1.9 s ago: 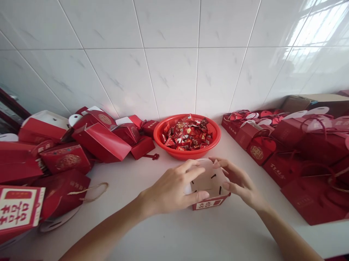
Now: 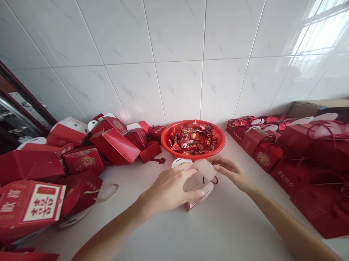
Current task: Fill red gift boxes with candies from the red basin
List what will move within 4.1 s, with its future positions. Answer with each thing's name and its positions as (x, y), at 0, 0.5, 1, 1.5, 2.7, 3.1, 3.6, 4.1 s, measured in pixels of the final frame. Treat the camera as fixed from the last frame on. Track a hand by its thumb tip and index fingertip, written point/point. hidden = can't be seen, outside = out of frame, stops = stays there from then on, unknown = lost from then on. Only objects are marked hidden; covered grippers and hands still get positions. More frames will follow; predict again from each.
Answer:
handful of wrapped candies: hidden hidden hidden hidden (201, 132) (204, 139) stops
left hand: (204, 191)/(199, 180) (190, 147)/(189, 145) (190, 153)/(192, 147) (195, 142)/(197, 134) (187, 142)/(196, 142) (196, 136)/(195, 136) (183, 132)/(182, 127) (190, 154)/(194, 147)
right hand: (214, 165)/(208, 161) (212, 135)/(211, 135) (202, 138)/(201, 138) (200, 137)/(199, 138) (202, 134)/(199, 134) (203, 143)/(195, 136) (202, 141)/(198, 137) (202, 141)/(198, 138)

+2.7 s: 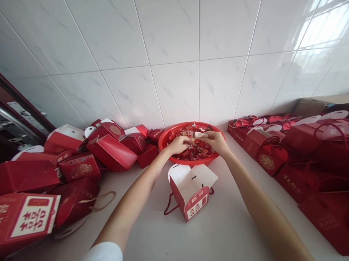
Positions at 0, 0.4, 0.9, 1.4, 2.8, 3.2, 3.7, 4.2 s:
handful of wrapped candies: (200, 136) (203, 143) (204, 142) (203, 142) (201, 139) (204, 134) stops
left hand: (185, 146)/(194, 146) (194, 140)/(194, 139) (181, 135)/(181, 130) (189, 158)/(193, 151) (192, 146)/(199, 146) (199, 156)/(204, 151) (202, 140)/(204, 131) (201, 133)/(208, 127)
right hand: (200, 138)/(198, 138) (203, 147)/(193, 139) (201, 144)/(197, 140) (202, 144)/(197, 142) (202, 140)/(199, 138) (204, 136)/(203, 133) (205, 136)/(204, 132) (204, 135)/(204, 130)

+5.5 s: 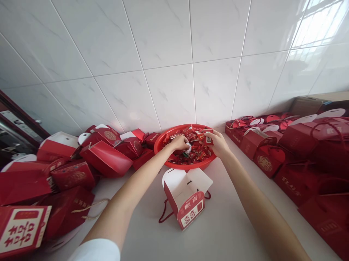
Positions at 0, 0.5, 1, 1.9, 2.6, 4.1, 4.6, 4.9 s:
handful of wrapped candies: (208, 138) (207, 139) (207, 138) (202, 135) stops
left hand: (188, 149)/(188, 147) (193, 144)/(191, 142) (194, 134)/(195, 135) (187, 160)/(190, 158) (194, 164)/(192, 163) (188, 143)/(193, 141) (175, 163)/(177, 159) (178, 169)/(182, 161)

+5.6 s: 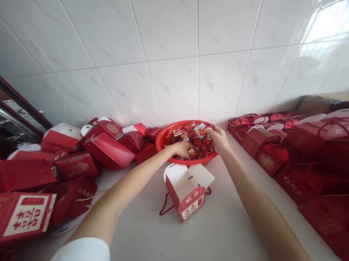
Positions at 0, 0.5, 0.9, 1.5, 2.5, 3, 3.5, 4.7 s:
red gift box with double-happiness label and cord handles: (187, 193) (187, 193) (187, 193) (187, 193) (188, 194) (187, 195) (188, 203) (193, 198)
handful of wrapped candies: (203, 131) (204, 131) (203, 131) (204, 132) (187, 143) (179, 175) (183, 204) (183, 204)
left hand: (188, 161)/(190, 156) (191, 146)/(193, 140) (188, 144)/(187, 132) (193, 156)/(200, 155) (176, 174)/(174, 176) (166, 192)/(176, 173) (166, 198)/(179, 182) (179, 187)/(185, 173)
right hand: (204, 129)/(205, 128) (205, 128)/(206, 128) (205, 128)/(206, 128) (205, 128)/(207, 128) (191, 144)/(191, 143) (186, 175)/(183, 179) (180, 183)/(178, 186) (201, 196)/(203, 176)

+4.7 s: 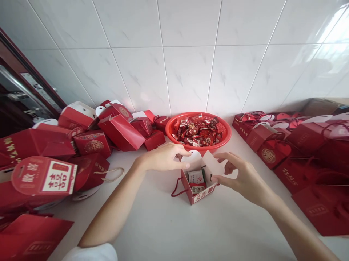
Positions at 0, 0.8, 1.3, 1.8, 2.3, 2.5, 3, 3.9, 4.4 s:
red gift box with double-happiness label and cord handles: (198, 181) (198, 183) (198, 185) (199, 184) (197, 176) (197, 176) (197, 177) (204, 180) (211, 174)
left hand: (190, 167)/(194, 157) (191, 173)/(203, 151) (195, 176)/(194, 171) (197, 179)/(196, 173) (193, 170)/(197, 164) (194, 170)/(196, 164) (198, 154)/(202, 147) (200, 154)/(201, 156) (211, 171)/(211, 156)
right hand: (210, 176)/(212, 160) (214, 192)/(203, 176) (206, 181)/(206, 163) (214, 167)/(207, 176) (241, 166)/(232, 164) (222, 174)/(212, 164) (213, 172)/(206, 165) (201, 166)/(212, 171) (211, 158)/(216, 164)

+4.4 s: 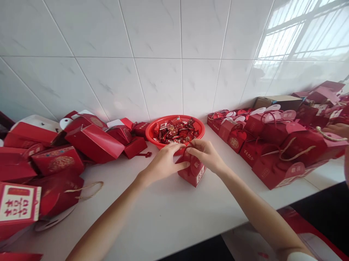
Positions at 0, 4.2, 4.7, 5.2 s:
left hand: (189, 162)/(188, 150) (211, 207)/(216, 207) (213, 207)/(215, 209) (147, 129)/(151, 125)

